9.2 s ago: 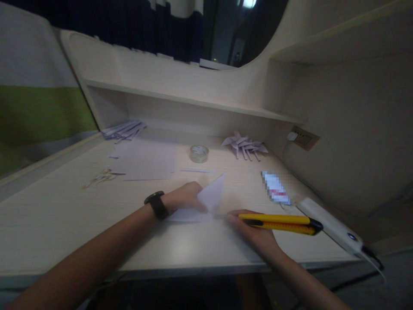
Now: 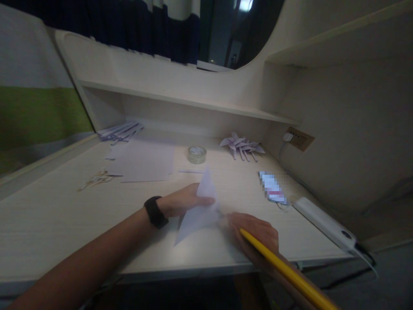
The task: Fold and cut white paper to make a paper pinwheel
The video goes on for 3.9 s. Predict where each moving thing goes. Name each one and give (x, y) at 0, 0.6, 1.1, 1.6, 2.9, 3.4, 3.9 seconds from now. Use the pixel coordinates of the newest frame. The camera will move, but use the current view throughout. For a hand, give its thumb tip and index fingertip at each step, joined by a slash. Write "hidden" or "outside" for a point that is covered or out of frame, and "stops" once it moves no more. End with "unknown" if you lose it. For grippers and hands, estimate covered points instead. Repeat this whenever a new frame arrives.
yellow utility knife: hidden (280, 264) (286, 261) (295, 258) hidden (276, 232) hidden
creased white paper square: (201, 208) (202, 208) (201, 208) (200, 205) (186, 223) (184, 225) (183, 226)
left hand: (216, 202)/(220, 201) (217, 199)/(222, 194) (216, 197)/(221, 191) (214, 199)/(216, 195) (203, 219)/(210, 222) (204, 218)/(208, 222) (202, 226)/(208, 224)

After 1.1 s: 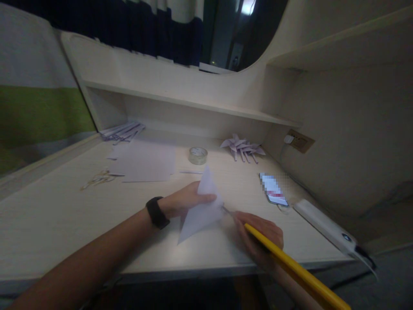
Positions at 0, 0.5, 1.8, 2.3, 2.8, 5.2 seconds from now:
yellow utility knife: (287, 263) (296, 259) hidden (277, 233) hidden (277, 246)
creased white paper square: (203, 208) (201, 206) (188, 224) (186, 226) stops
left hand: (218, 198)/(222, 192) (215, 200)/(217, 196) (204, 220)/(211, 222) (205, 219)/(209, 223) (204, 227)/(209, 224) (204, 224)/(203, 228)

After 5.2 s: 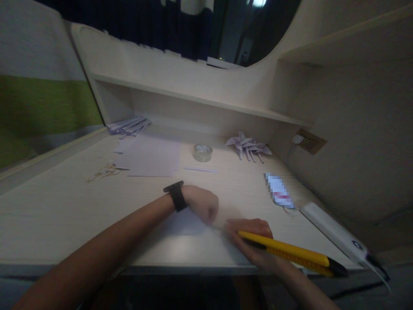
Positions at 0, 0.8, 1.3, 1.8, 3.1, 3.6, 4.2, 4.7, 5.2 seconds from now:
yellow utility knife: (284, 250) (284, 252) (285, 252) (295, 231) (276, 208) (275, 206) (268, 210) (253, 195) (253, 191)
creased white paper square: (187, 223) (186, 223) (187, 223) (189, 219) (204, 211) (207, 211) (211, 211) (211, 222) (208, 210)
left hand: (207, 222)/(206, 226) (206, 222)/(208, 227) (206, 222)/(208, 227) (210, 215)/(210, 217) (194, 230)/(198, 217) unknown
right hand: (233, 234)/(230, 235) (234, 235)/(226, 235) (233, 237)/(227, 234) (243, 219)/(241, 214) (250, 203)/(244, 211) (249, 201)/(245, 209) (247, 209)/(238, 214) (236, 203)/(224, 208) (238, 195)/(229, 202)

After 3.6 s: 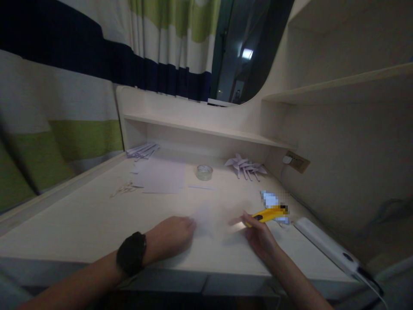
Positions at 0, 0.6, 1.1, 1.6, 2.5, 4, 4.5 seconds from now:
yellow utility knife: (265, 216) (257, 217) (244, 205) (243, 201) (239, 191) (246, 211) (243, 218)
creased white paper square: (208, 222) (212, 221) (212, 230) (209, 220) (199, 191) (201, 197) (200, 198)
right hand: (243, 213)/(240, 219) (240, 217)/(233, 222) (231, 211)/(221, 217) (232, 205)/(226, 211) (223, 188)/(214, 195) (215, 196)/(213, 200) (214, 200)/(211, 202)

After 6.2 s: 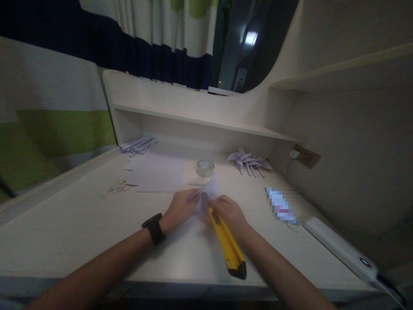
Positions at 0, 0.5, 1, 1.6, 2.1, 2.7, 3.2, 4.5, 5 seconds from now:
yellow utility knife: (225, 239) (250, 205) (221, 242) (251, 209) (237, 198) (234, 195) hidden (234, 194) (234, 194)
creased white paper square: (205, 195) (210, 188) (202, 194) (198, 193) (194, 202) (194, 205) (199, 192) (198, 199) (194, 201)
left hand: (201, 194)/(205, 197) (198, 201)/(208, 186) (197, 190)/(197, 197) (194, 188)/(196, 187) (194, 197)/(197, 196) (193, 197)/(194, 199) (194, 187)/(197, 188) (188, 187)/(183, 176) (183, 185)/(182, 179)
right hand: (205, 219)/(205, 203) (221, 192)/(214, 195) (206, 216)/(202, 205) (227, 194)/(227, 189) (234, 191)/(232, 182) (236, 189)/(228, 183) (210, 188)/(224, 172) (211, 202)/(213, 194) (210, 196)/(210, 191)

